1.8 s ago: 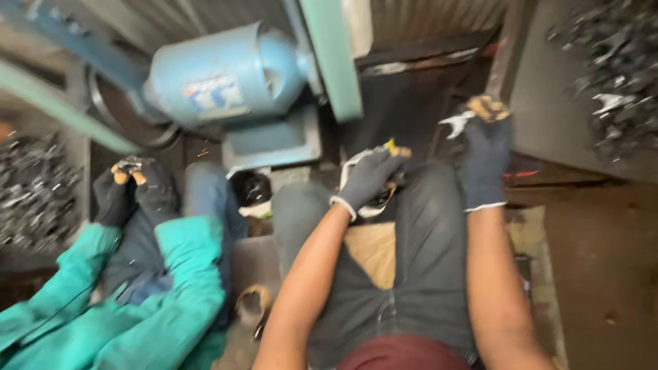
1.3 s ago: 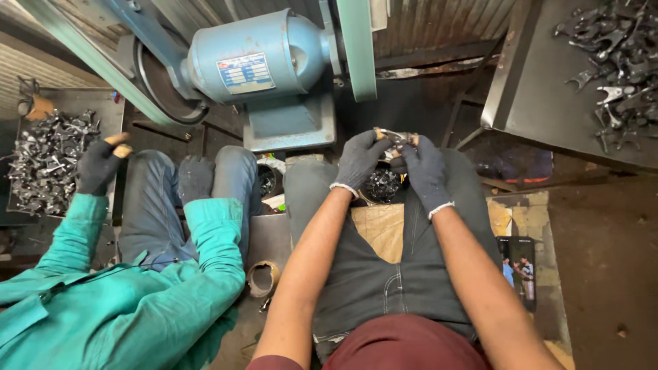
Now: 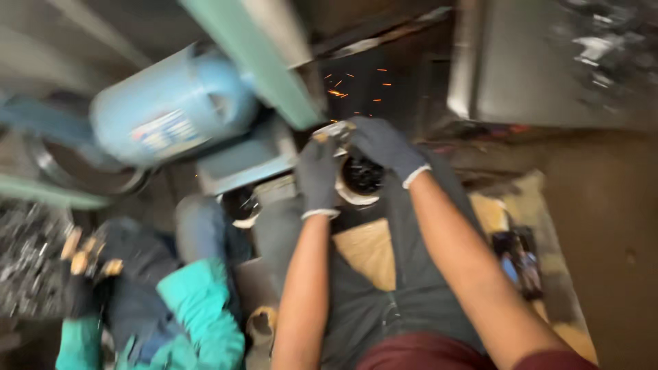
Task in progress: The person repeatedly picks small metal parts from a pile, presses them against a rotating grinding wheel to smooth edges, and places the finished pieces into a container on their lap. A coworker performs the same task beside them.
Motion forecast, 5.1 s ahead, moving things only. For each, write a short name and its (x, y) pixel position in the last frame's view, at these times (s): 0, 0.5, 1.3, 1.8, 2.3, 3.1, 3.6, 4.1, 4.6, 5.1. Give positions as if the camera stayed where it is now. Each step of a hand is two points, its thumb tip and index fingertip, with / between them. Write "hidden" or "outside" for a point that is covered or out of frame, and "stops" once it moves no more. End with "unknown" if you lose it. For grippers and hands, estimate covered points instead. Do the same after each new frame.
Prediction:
small forked metal part: hidden hidden (396, 143) (362, 158) (349, 162) (333, 129) (331, 133) hidden hidden hidden
small forked metal part: hidden hidden hidden hidden hidden hidden hidden hidden (505, 73) (489, 65)
left hand: (330, 140)/(327, 139) (370, 158)/(362, 161) (377, 171)/(371, 147) (356, 172)/(351, 169) (344, 168)/(341, 163) (328, 136)/(329, 151) (325, 148)/(326, 149) (370, 164)/(365, 160) (372, 192)/(368, 186) (378, 180)/(374, 179)
right hand: (352, 136)/(351, 128) (531, 44)/(539, 37) (400, 132)/(414, 122) (368, 166)/(373, 155) (363, 173)/(367, 165) (346, 129)/(345, 125) (353, 142)/(356, 131) (556, 84)/(595, 68) (500, 83)/(521, 71) (481, 67)/(489, 56)

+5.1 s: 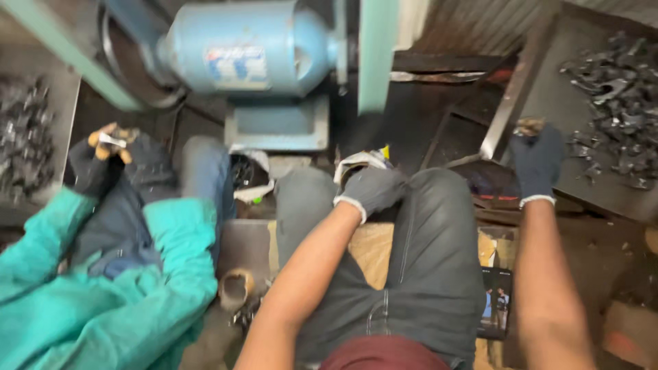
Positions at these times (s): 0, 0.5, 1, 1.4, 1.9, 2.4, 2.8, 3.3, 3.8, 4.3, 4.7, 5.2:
small forked metal part: (526, 128) (404, 167) (397, 173) (393, 169) (383, 146) (371, 131) (376, 130) hidden hidden hidden hidden hidden
small forked metal part: hidden (542, 132) (542, 132) (542, 132) (542, 132) (542, 132) (542, 132) (543, 129) (406, 166) (398, 162) (374, 136) (378, 132)
left hand: (403, 189)/(398, 188) (395, 177)/(394, 166) (382, 174)/(388, 157) (387, 175)/(389, 154) (380, 155)/(370, 160) (370, 136)/(365, 142) (372, 136)/(366, 142) (387, 168)/(380, 165) (401, 168)/(397, 167) (394, 164)/(396, 150) (374, 139)/(365, 146) (377, 138)/(371, 148)
right hand: (519, 127)/(529, 121) (412, 175)/(409, 157) (392, 181)/(399, 168) (397, 177)/(404, 173) (396, 156)/(393, 160) (383, 133)/(380, 131) (389, 135)/(388, 130) (529, 131)/(552, 122) (395, 178)/(420, 147) (404, 170)/(401, 166) (383, 145)/(379, 148) (386, 138)/(384, 141)

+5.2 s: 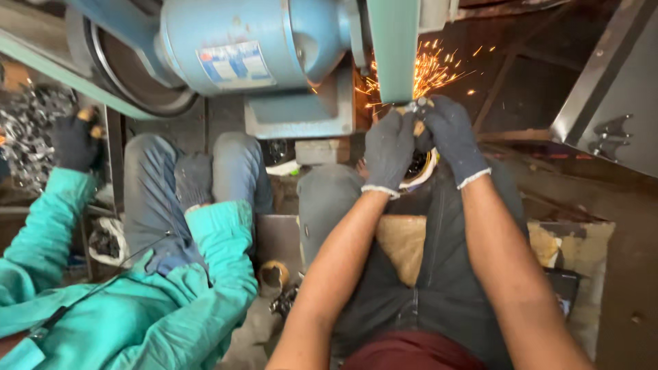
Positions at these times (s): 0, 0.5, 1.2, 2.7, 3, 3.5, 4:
small forked metal part: (614, 129) (614, 129) (512, 123) (407, 105) (416, 103) hidden hidden
small forked metal part: (607, 148) (607, 148) (607, 148) (607, 148) (607, 148) (607, 127) (608, 107)
left hand: (410, 115)/(404, 125) (402, 132)/(391, 136) (457, 156)/(456, 123) (405, 110)/(401, 116) (412, 111)/(408, 117) (420, 139)/(407, 142) (454, 163)/(444, 156)
right hand: (423, 110)/(421, 111) (556, 101)/(597, 91) (526, 135)/(552, 98) (421, 109)/(419, 107) (425, 109)/(423, 107) (594, 123)/(618, 114) (591, 121)/(638, 98)

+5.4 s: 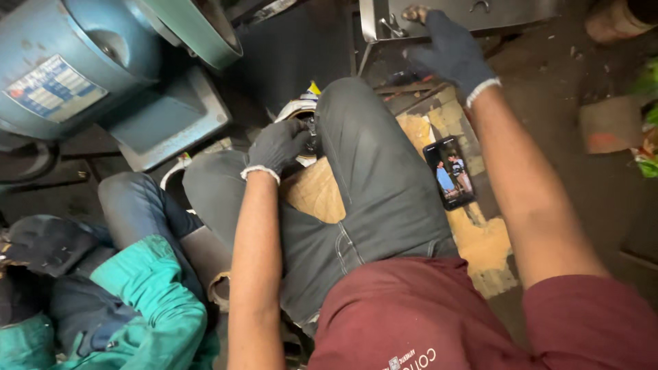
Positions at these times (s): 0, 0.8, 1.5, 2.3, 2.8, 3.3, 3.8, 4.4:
small forked metal part: (394, 27) (390, 29) (348, 60) (294, 101) (275, 93) (252, 79) (266, 75) hidden
left hand: (308, 134)/(307, 128) (310, 135)/(307, 136) (321, 133)/(314, 134) (289, 110)/(291, 103) (273, 99)/(272, 109) (246, 80)/(248, 89) (261, 87)/(263, 89) (282, 99)/(283, 104)
right hand: (407, 55)/(415, 20) (389, 45)/(406, 26) (373, 38)/(394, 35) (306, 110)/(301, 80) (294, 98)/(297, 94) (268, 81)/(269, 82) (279, 75)/(276, 63) outside

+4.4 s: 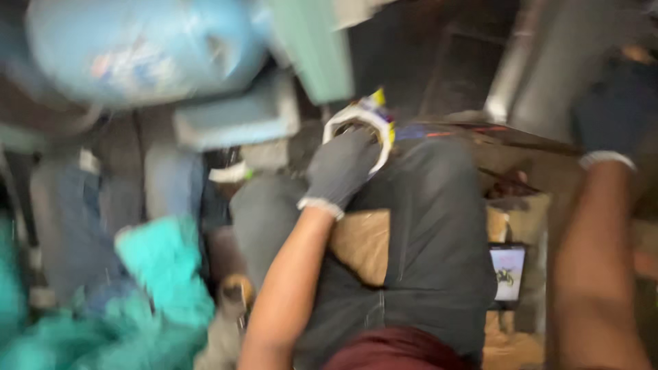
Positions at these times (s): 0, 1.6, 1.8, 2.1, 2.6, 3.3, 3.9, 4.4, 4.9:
small forked metal part: hidden hidden (358, 143) (370, 148) (382, 139) (365, 128) (345, 94) (369, 98) (371, 141)
left hand: (374, 145)/(369, 145) (396, 161)/(396, 139) (350, 131)/(363, 127) (367, 155)/(359, 130) (376, 149)/(380, 133) (364, 137)/(353, 141) (344, 99)/(339, 106) (360, 110)/(358, 108) (366, 149)/(366, 128)
right hand: (601, 94)/(612, 65) (357, 141)/(354, 121) (371, 153)/(368, 132) (380, 157)/(384, 136) (381, 155)/(397, 145) (383, 139)/(381, 134) (361, 94)/(360, 91) (380, 111)/(386, 103) (383, 160)/(395, 152)

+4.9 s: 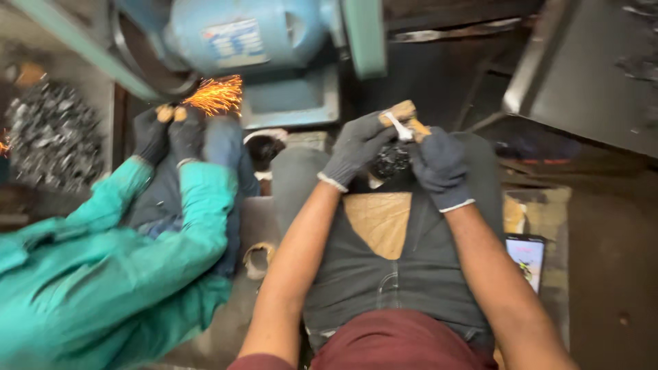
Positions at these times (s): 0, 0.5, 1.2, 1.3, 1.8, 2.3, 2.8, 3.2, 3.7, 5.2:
small forked metal part: hidden hidden (400, 134) (399, 131) (400, 139) (390, 115) (379, 99) (379, 96) hidden hidden
left hand: (393, 131)/(395, 115) (399, 160)/(395, 152) (399, 136)/(404, 119) (398, 138)/(399, 113) (395, 143)/(394, 116) (382, 123)/(382, 122) (376, 103)/(373, 112) (376, 104)/(375, 108) (405, 134)/(399, 131) (378, 128)/(380, 113)
right hand: (409, 146)/(420, 139) (619, 69)/(631, 59) (403, 147)/(411, 117) (405, 145)/(415, 116) (411, 152)/(422, 151) (399, 133)/(406, 128) (394, 103)/(394, 101) (404, 108)/(403, 97) (639, 111)/outside (393, 137)/(400, 130)

